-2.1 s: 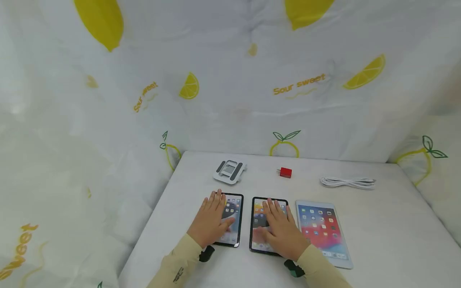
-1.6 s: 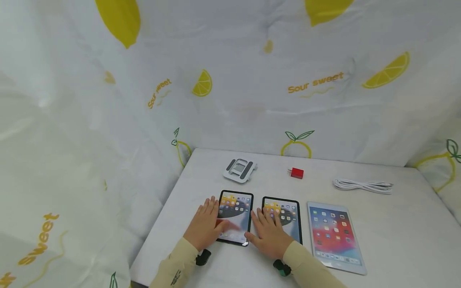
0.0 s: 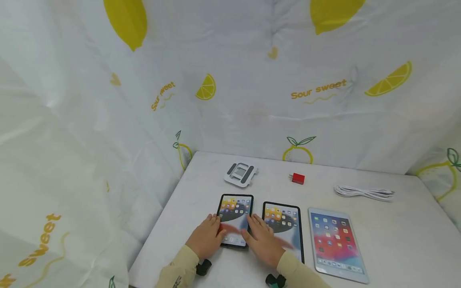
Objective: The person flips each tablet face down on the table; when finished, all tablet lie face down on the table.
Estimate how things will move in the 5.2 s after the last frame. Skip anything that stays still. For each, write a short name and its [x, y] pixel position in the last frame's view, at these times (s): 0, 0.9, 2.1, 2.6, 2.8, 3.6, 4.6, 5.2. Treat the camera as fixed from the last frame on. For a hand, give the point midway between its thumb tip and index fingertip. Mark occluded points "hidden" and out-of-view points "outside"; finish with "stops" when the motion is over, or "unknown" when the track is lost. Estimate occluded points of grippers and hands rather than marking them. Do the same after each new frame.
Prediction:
silver tablet with black bezel: [234, 220] [236, 214] [224, 222] stops
left hand: [228, 226] [239, 217] [212, 225] [234, 225] [248, 227] [269, 236] [272, 237] [280, 237]
right hand: [250, 223] [240, 218] [236, 250] [265, 233] [285, 230] [301, 237] [292, 231] [301, 227]

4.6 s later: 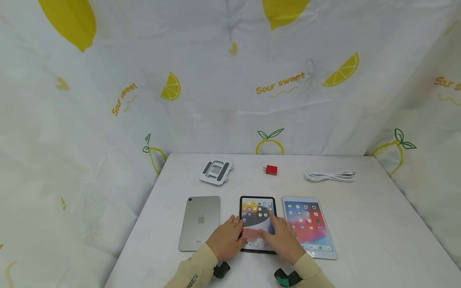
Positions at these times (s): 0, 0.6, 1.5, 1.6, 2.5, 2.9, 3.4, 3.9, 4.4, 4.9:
silver tablet with black bezel: [259, 224] [262, 220] [241, 218] [240, 219] [252, 224] stops
left hand: [250, 230] [257, 230] [239, 217] [235, 218] [241, 229] [243, 230] [253, 226] [257, 226] [265, 228] [285, 237]
right hand: [269, 222] [275, 217] [251, 219] [252, 223] [263, 229] [265, 230] [274, 222] [280, 221] [286, 222] [313, 223]

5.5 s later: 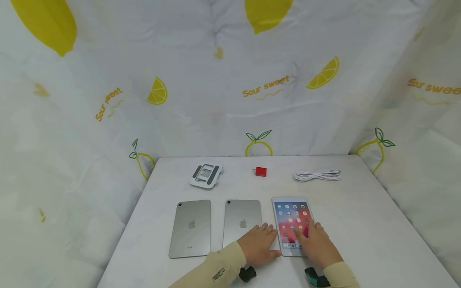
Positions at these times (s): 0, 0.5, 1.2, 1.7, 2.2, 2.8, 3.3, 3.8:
gold tablet with white bezel: [296, 226] [296, 226] [291, 218] [280, 218] [270, 217] [274, 222] [289, 228] [298, 230]
left hand: [286, 243] [289, 245] [298, 236] [289, 217] [269, 217] [268, 229] [280, 238] [292, 243]
right hand: [309, 226] [310, 225] [307, 212] [288, 212] [281, 226] [286, 234] [296, 236] [305, 233]

